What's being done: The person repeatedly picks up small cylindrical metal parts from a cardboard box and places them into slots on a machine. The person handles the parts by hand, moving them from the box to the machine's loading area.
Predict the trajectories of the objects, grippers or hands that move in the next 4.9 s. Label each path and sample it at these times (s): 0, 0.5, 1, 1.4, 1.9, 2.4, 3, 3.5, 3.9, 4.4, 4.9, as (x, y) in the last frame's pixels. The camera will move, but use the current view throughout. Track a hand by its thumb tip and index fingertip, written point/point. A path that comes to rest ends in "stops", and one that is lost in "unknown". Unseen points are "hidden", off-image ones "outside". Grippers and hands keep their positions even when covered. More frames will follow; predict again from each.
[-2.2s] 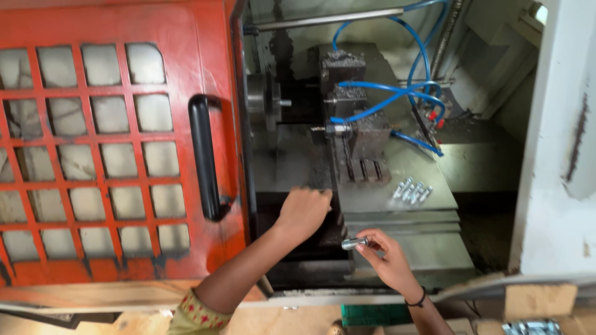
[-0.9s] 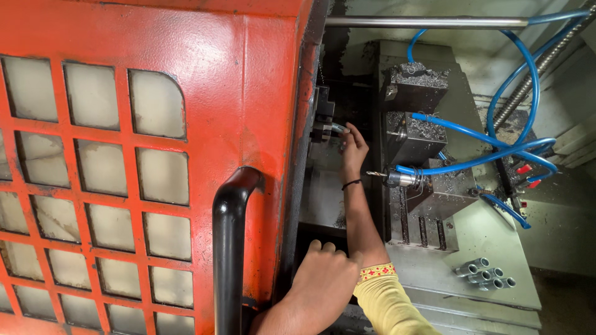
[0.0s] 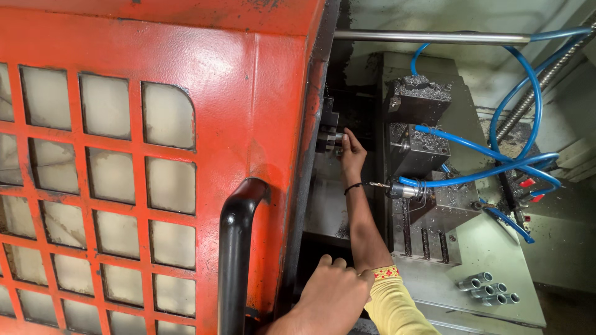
small silver metal sleeve: (338, 138) (356, 134) stops
left hand: (365, 300)/(356, 277) (363, 289)/(361, 279) outside outside outside outside outside outside outside outside outside
right hand: (345, 135)/(345, 129) (346, 153)/(356, 143) outside outside outside outside outside outside outside outside outside

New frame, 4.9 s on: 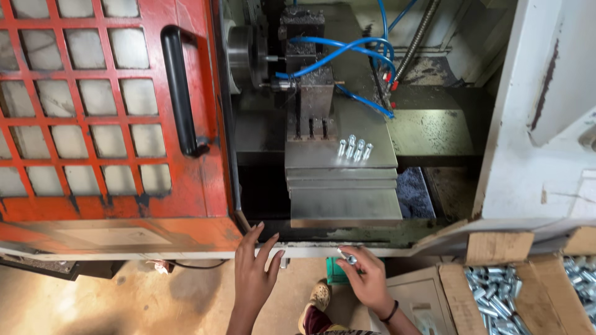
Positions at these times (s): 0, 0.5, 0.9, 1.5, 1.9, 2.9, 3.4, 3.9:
small silver metal sleeve: (271, 58) (271, 58) (271, 58) (271, 58) (279, 72) hidden hidden (355, 130)
small silver metal sleeve: (347, 258) (356, 141) (307, 129) (276, 65) (279, 57) (260, 60) (262, 62) (277, 39)
left hand: (281, 251)/(275, 237) (337, 152)/(323, 143) (313, 154)/(304, 143) (301, 153)/(301, 144) (305, 157)/(303, 151) (310, 164)/(308, 158) (306, 161)/(306, 152) (324, 107)/(335, 83)
right hand: (340, 262)/(342, 248) (363, 185)/(370, 170) (328, 188)/(325, 177) (287, 78)/(286, 75) (293, 70)/(293, 68) (273, 70)/(274, 65) (277, 71)/(279, 65) (367, 150)/(363, 139)

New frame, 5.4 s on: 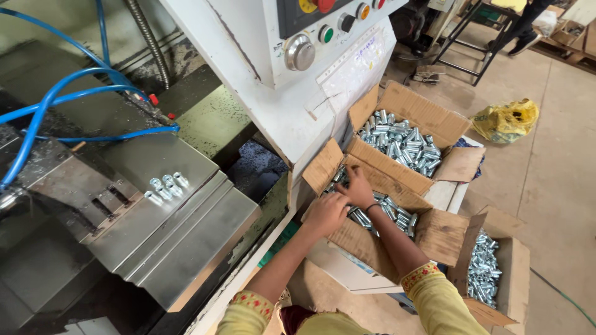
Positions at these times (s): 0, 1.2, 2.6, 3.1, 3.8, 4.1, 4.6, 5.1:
handful of silver metal sleeves: hidden hidden hidden hidden (348, 198) (348, 187) (309, 204) (161, 294)
left hand: (347, 209)/(346, 204) (344, 212)/(338, 203) (365, 191)/(367, 184) (337, 178)/(357, 176) (343, 179)/(358, 183) (339, 184)/(353, 185) (297, 190)/(305, 180) (157, 279)/(164, 268)
right hand: (335, 188)/(347, 167) (343, 203)/(349, 195) (366, 235)/(365, 209) (368, 232)/(367, 215) (346, 206)/(345, 193) (345, 189)/(344, 180) (318, 187)/(312, 172) (137, 286)/(123, 264)

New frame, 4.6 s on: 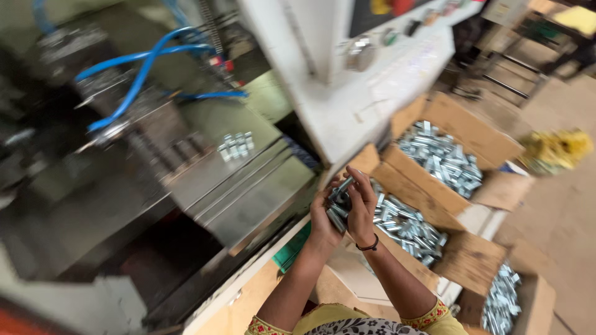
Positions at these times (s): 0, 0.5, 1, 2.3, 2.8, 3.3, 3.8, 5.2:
handful of silver metal sleeves: (339, 203) (188, 263) (18, 239) outside outside outside outside (256, 287)
small silver metal sleeve: hidden hidden (100, 197) (26, 130) (5, 150) (3, 151) (15, 148) hidden
left hand: (328, 187)/(338, 179) (184, 248)/(192, 239) outside outside outside outside outside (252, 265)/(262, 261)
right hand: (351, 188)/(348, 172) (171, 252)/(163, 229) (99, 204)/(96, 195) (34, 126)/(32, 126) (12, 145)/(6, 142) (3, 147)/(2, 138) (17, 143)/(19, 133) (408, 139)/(416, 124)

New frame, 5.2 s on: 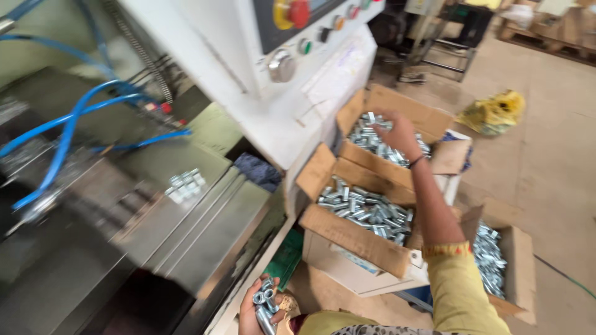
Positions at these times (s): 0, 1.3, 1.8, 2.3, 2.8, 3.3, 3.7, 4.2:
handful of silver metal sleeves: (264, 303) (315, 258) (337, 250) (339, 254) (335, 252) (335, 252) (353, 248) (347, 255)
left hand: (255, 283)/(265, 277) (319, 242)/(333, 237) (328, 243)/(345, 238) (326, 242)/(343, 242) (324, 240)/(336, 234) (334, 240)/(352, 238) (342, 241)/(357, 241) (338, 247)/(344, 238)
right hand: (371, 125)/(375, 111) (345, 262)/(344, 246) (349, 255)/(350, 235) (353, 256)/(355, 238) (348, 261)/(349, 244) (348, 260)/(352, 242) (365, 251)/(368, 233) (364, 253)/(367, 235)

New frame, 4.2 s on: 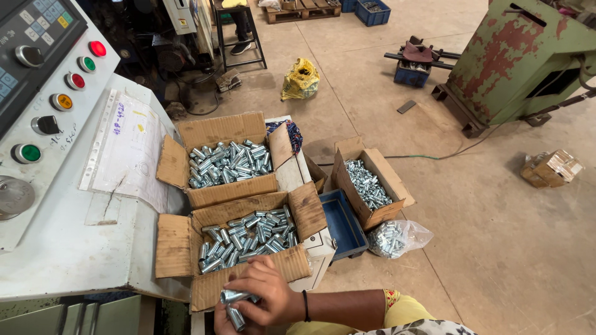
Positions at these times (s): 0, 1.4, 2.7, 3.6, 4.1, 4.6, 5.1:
handful of silver metal sleeves: (236, 306) (225, 314) outside outside outside outside outside
left hand: (232, 296)/(234, 280) (219, 298)/(235, 294) outside outside outside outside outside
right hand: (238, 307)/(229, 287) (234, 312)/(221, 294) outside outside outside outside outside

